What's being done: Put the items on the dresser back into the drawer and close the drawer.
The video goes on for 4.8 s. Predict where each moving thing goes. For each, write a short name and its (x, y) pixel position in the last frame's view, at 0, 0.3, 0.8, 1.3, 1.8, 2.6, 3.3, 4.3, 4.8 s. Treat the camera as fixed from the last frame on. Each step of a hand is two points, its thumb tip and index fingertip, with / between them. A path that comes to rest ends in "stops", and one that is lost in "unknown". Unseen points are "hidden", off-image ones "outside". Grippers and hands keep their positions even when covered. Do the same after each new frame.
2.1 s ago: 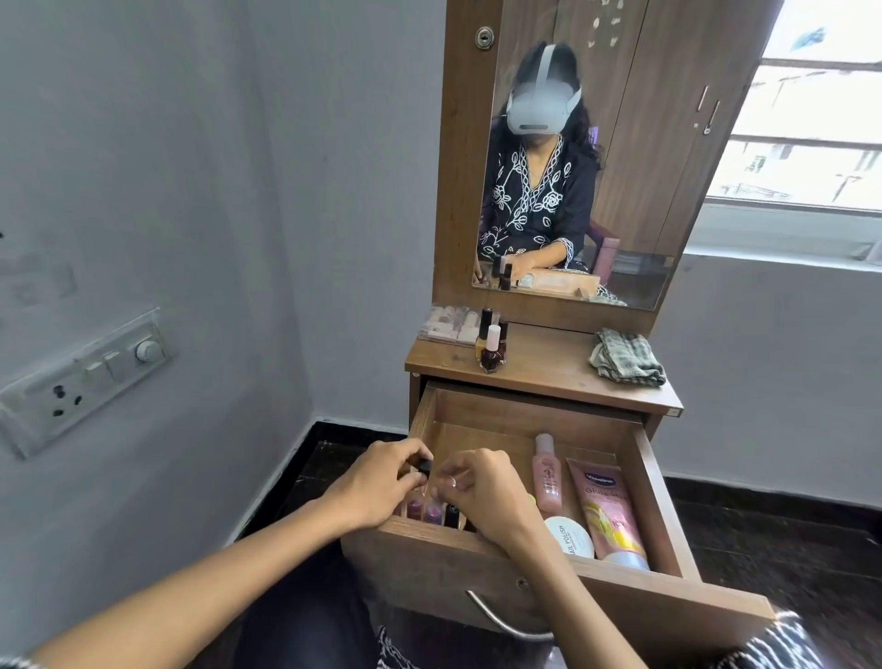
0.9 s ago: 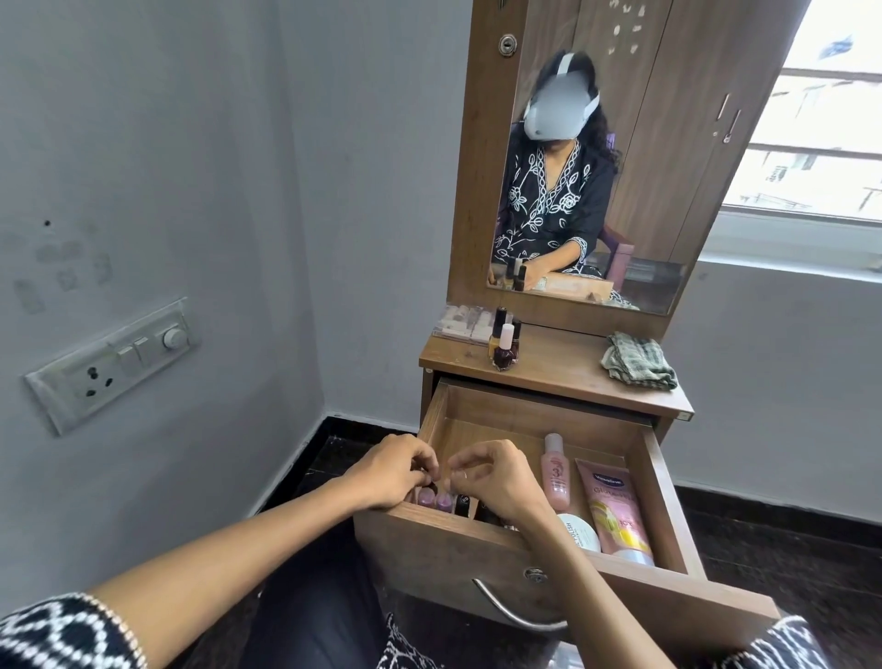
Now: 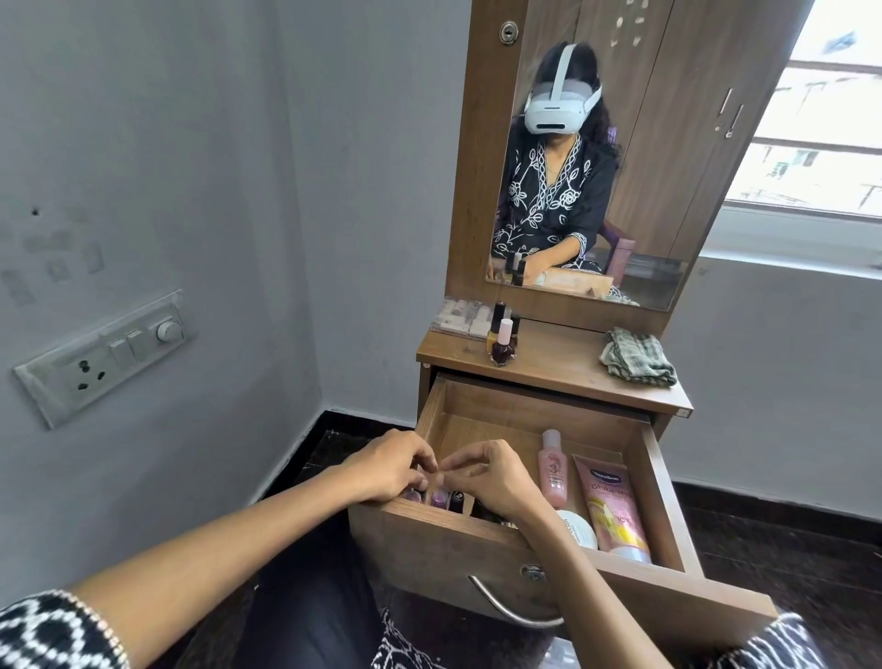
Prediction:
dark nail polish with white cap: (502, 343) (502, 343) (502, 343) (502, 343) (502, 345) (500, 341) (488, 454) (475, 488) (475, 490)
amber nail polish with tall black cap: (495, 328) (495, 328) (495, 328) (495, 328) (495, 328) (482, 327) (462, 453) (455, 479) (455, 479)
left hand: (426, 479)/(439, 466) (431, 474)/(441, 464) (438, 458)/(445, 454) (441, 450)/(447, 449) (470, 339)/(478, 317) (485, 313)/(486, 308) (469, 442)/(474, 434) (461, 469)/(470, 462) (464, 471)/(474, 465)
right hand: (433, 475)/(434, 470) (436, 465)/(434, 467) (437, 464)/(436, 464) (441, 458)/(439, 460) (499, 337)/(498, 326) (506, 332)/(499, 317) (492, 446)/(487, 428) (478, 484)/(467, 468) (482, 486)/(467, 472)

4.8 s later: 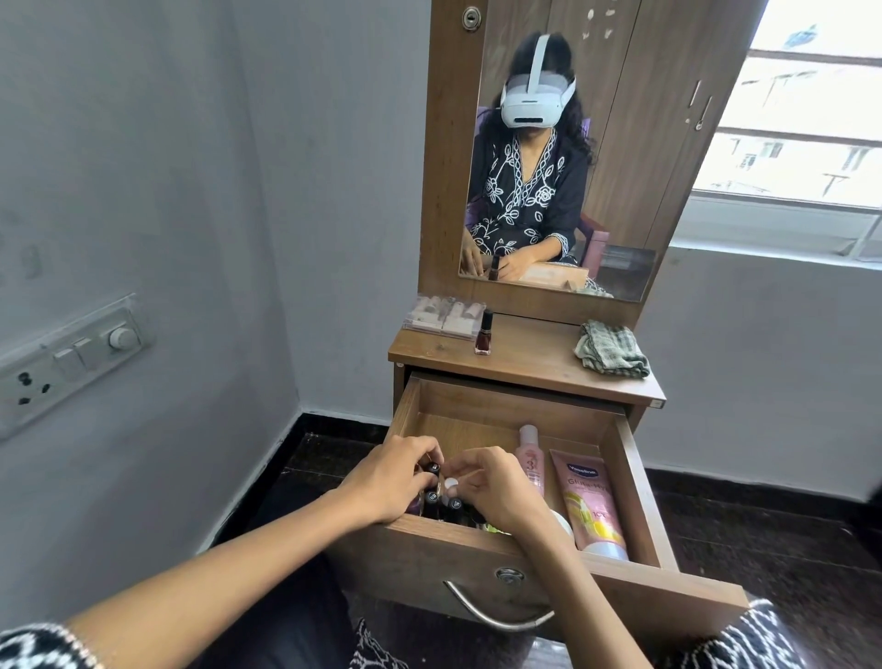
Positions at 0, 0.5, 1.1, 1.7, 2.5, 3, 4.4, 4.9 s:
dark red nail polish with black cap: (484, 334) (484, 334) (484, 334) (486, 332) (491, 455) (492, 475) (485, 478) (485, 481)
left hand: (438, 473)/(448, 466) (443, 467)/(451, 451) (469, 346)/(468, 322) (481, 339)/(485, 324) (489, 471)/(498, 458) (497, 476)/(495, 460) (501, 478)/(494, 466) (503, 442)/(500, 421)
right hand: (457, 487)/(442, 473) (452, 473)/(440, 470) (506, 349)/(511, 329) (492, 341)/(485, 325) (492, 461)/(492, 445) (492, 479)/(494, 461) (496, 482)/(494, 465) (505, 455)/(498, 441)

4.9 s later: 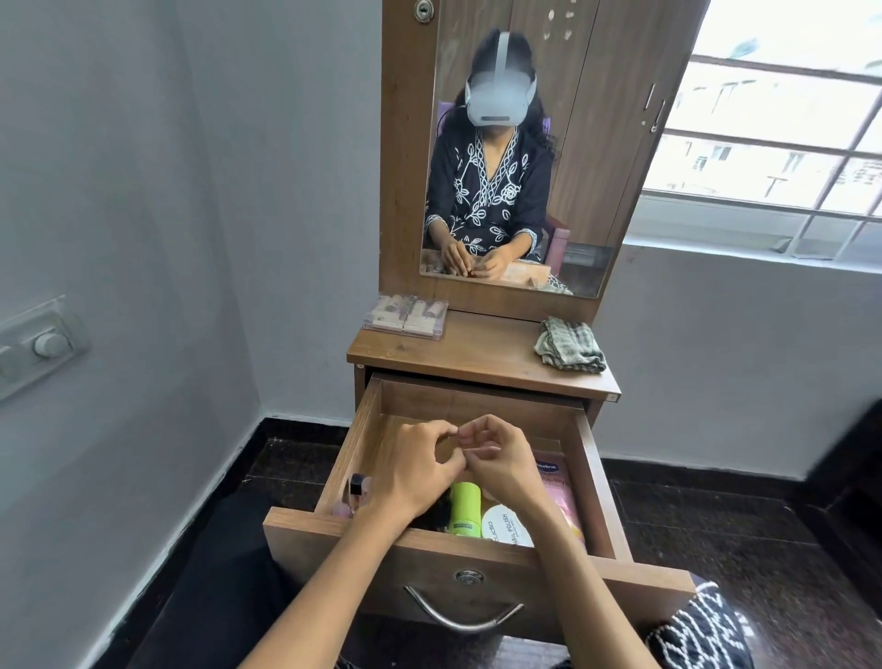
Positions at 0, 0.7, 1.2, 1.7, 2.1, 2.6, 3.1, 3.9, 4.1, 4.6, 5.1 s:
clear plastic box of false nails: (407, 314) (407, 314) (407, 314) (406, 314) (408, 313) (437, 396) (432, 422) (427, 440) stops
left hand: (463, 442)/(460, 421) (407, 350)/(350, 302) (402, 353)/(368, 309) (402, 337)/(369, 308) (380, 302)/(370, 292) (403, 399)/(395, 383) (399, 423)/(401, 419) (380, 446)/(391, 442) (386, 445)/(391, 442) (393, 440)/(393, 439) (398, 440)/(389, 432)
right hand: (466, 455)/(459, 442) (426, 341)/(438, 312) (414, 338)/(435, 310) (410, 334)/(432, 311) (439, 321)/(448, 327) (471, 409)/(490, 402) (452, 430)/(471, 426) (441, 454)/(461, 442) (444, 458)/(460, 446) (455, 461)/(463, 445) (465, 465)/(458, 459)

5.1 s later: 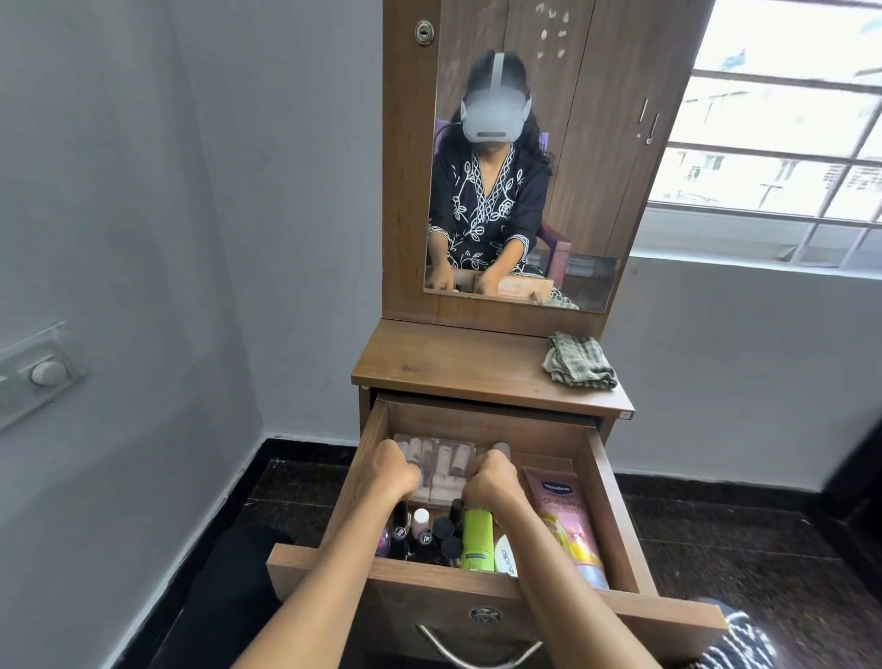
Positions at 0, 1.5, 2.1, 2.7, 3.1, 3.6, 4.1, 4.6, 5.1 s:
wooden drawer: (484, 596) hidden hidden hidden (486, 529) (485, 485) (485, 452) (483, 433) (483, 430)

